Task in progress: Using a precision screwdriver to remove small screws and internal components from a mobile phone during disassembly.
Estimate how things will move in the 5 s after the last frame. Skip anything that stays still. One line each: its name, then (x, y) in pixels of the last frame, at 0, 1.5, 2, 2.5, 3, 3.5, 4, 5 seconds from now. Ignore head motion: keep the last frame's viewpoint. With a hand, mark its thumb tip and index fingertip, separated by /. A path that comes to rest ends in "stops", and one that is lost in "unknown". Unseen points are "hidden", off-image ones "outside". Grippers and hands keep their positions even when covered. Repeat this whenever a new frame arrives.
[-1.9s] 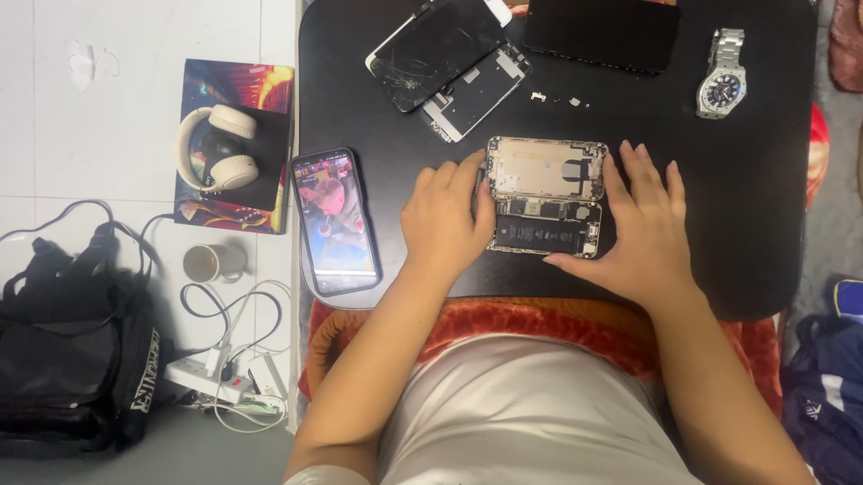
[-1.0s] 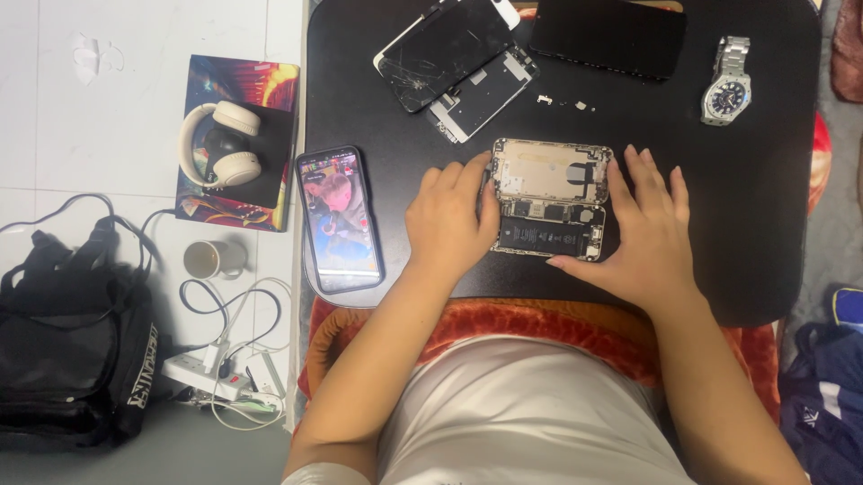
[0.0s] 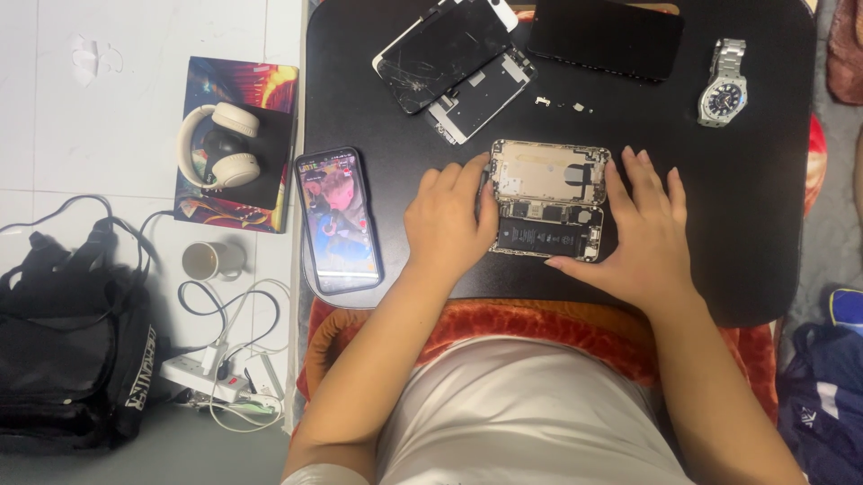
silver precision screwdriver: hidden (541, 168) (546, 172) (550, 179) (554, 176) (558, 174) (553, 176) (556, 183)
left hand: (487, 187)/(486, 157) (540, 187)/(546, 137) (546, 192)/(550, 152) (549, 199)/(556, 160) (559, 201)/(582, 171) (529, 193)/(585, 173) (539, 201)/(574, 179) (563, 205)/(575, 184)
right hand: (550, 263)/(609, 165) (551, 256)/(564, 201) stops

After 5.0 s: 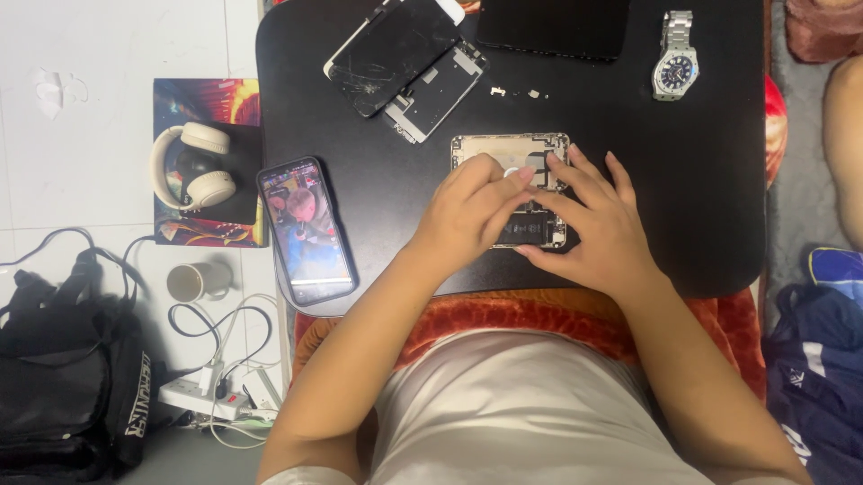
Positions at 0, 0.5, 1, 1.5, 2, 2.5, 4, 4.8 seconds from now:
silver precision screwdriver: (512, 175) (511, 179) (515, 180) (507, 169) (497, 167) (487, 166) (517, 173) (545, 195)
left hand: (522, 196)/(531, 174) (512, 209)/(538, 181) (495, 213)/(530, 182) (510, 194)/(525, 165) (517, 192)/(534, 155) (505, 179)/(491, 131) (528, 187)/(527, 146) (558, 207)/(564, 164)
right hand: (519, 252)/(527, 197) (519, 252)/(529, 199) (520, 252)/(531, 199) (519, 252)/(526, 197) (520, 251)/(517, 207) (520, 251)/(519, 206) (529, 249)/(540, 191) (526, 252)/(546, 190)

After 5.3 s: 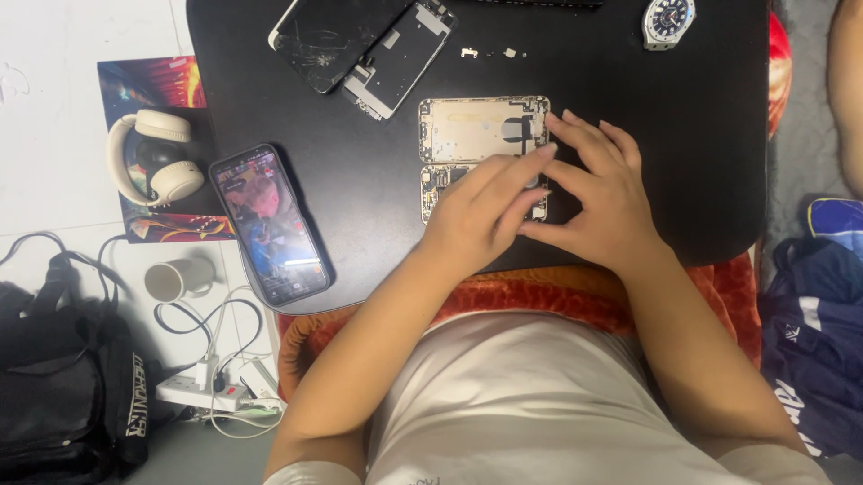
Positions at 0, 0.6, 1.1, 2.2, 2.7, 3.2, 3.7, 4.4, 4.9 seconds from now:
silver precision screwdriver: (533, 181) hidden hidden hidden hidden (526, 185) (483, 163) (336, 201) (409, 160)
left hand: (543, 191)/(552, 148) (553, 211)/(592, 196) (544, 201)/(570, 182) (522, 222)/(576, 186) (533, 197)/(577, 179) (550, 200)/(546, 160) (518, 171)/(476, 127) (369, 191)/(300, 179) (443, 160)/(394, 119)
right hand: (513, 229)/(530, 167) (515, 222)/(527, 166) (514, 226)/(526, 166) (518, 220)/(528, 171) (515, 224)/(523, 166) (515, 224)/(531, 172) (509, 237)/(526, 164) (492, 155)/(496, 154) (519, 212)/(526, 156)

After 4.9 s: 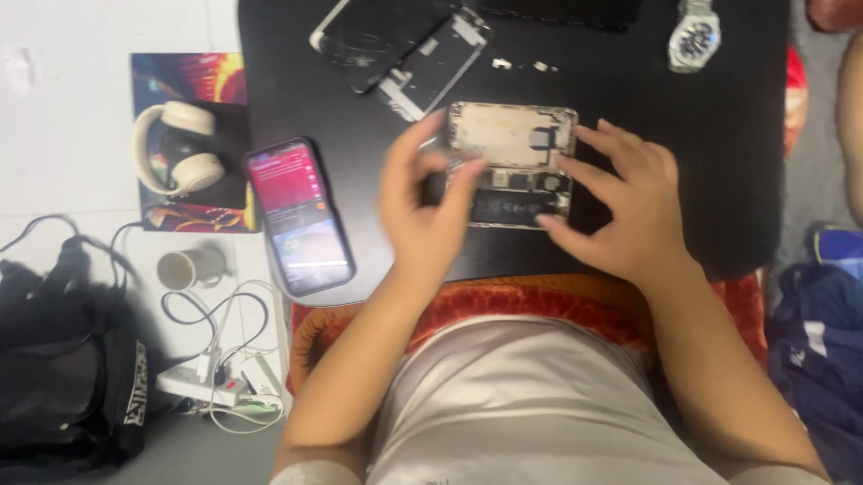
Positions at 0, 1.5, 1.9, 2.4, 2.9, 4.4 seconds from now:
silver precision screwdriver: (448, 158) hidden hidden hidden hidden (541, 155)
left hand: (480, 160)/(438, 118) (588, 199)/(621, 179) (590, 195)/(616, 174) (594, 206)/(610, 173) (560, 231)/(609, 173) (551, 168)/(541, 114)
right hand: (544, 217)/(555, 163) (545, 228)/(564, 185) (544, 228)/(564, 181) (543, 222)/(564, 183) (547, 227)/(560, 178) (544, 226)/(563, 174)

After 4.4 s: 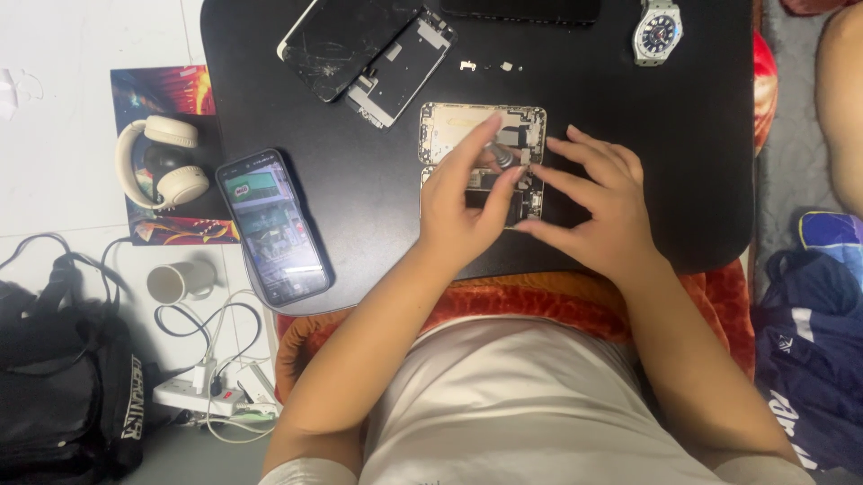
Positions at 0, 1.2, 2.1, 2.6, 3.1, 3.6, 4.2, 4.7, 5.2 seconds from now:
left hand: (514, 168)/(497, 116) (510, 176)/(494, 126) (552, 200)/(558, 168) (541, 205)/(573, 178) (546, 207)/(569, 181) (523, 230)/(564, 197) (528, 225)/(570, 186) (530, 199)/(540, 156) (512, 184)/(488, 124)
right hand: (516, 226)/(531, 173) (562, 201)/(570, 176) (521, 229)/(541, 182) (521, 230)/(539, 185) (524, 221)/(540, 184) (533, 228)/(535, 179) (525, 227)/(534, 181) (519, 230)/(536, 179) (524, 214)/(532, 193)

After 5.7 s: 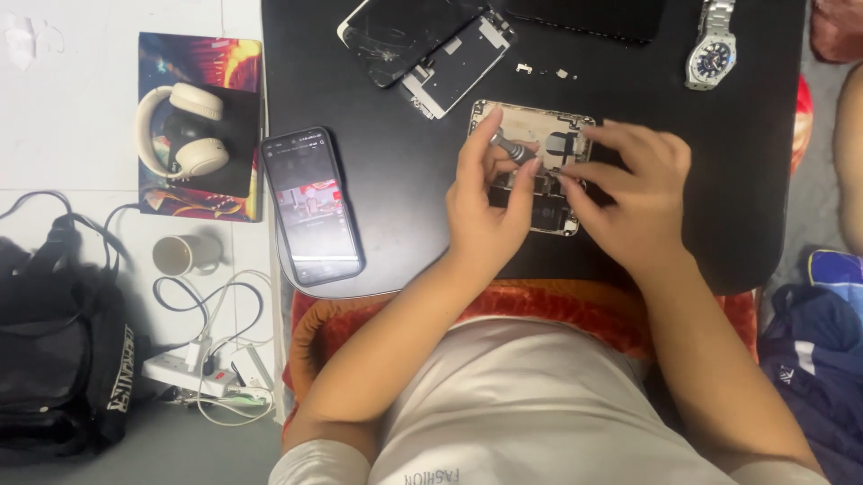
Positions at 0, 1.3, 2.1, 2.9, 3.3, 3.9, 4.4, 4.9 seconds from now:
silver precision screwdriver: (515, 150) (587, 191) hidden hidden hidden (576, 184) (561, 169) (582, 189)
left hand: (527, 165)/(493, 113) (600, 207)/(608, 167) (602, 224)/(635, 202) (566, 238)/(618, 216) (576, 236)/(633, 208) (582, 199)/(586, 155) (571, 185)/(564, 131) (593, 205)/(596, 164)
right hand: (561, 173)/(569, 173) (555, 235)/(582, 186) (557, 230)/(575, 181) (560, 232)/(575, 180) (559, 232)/(574, 182) (557, 236)/(577, 180) (553, 234)/(574, 192) (552, 236)/(578, 190)

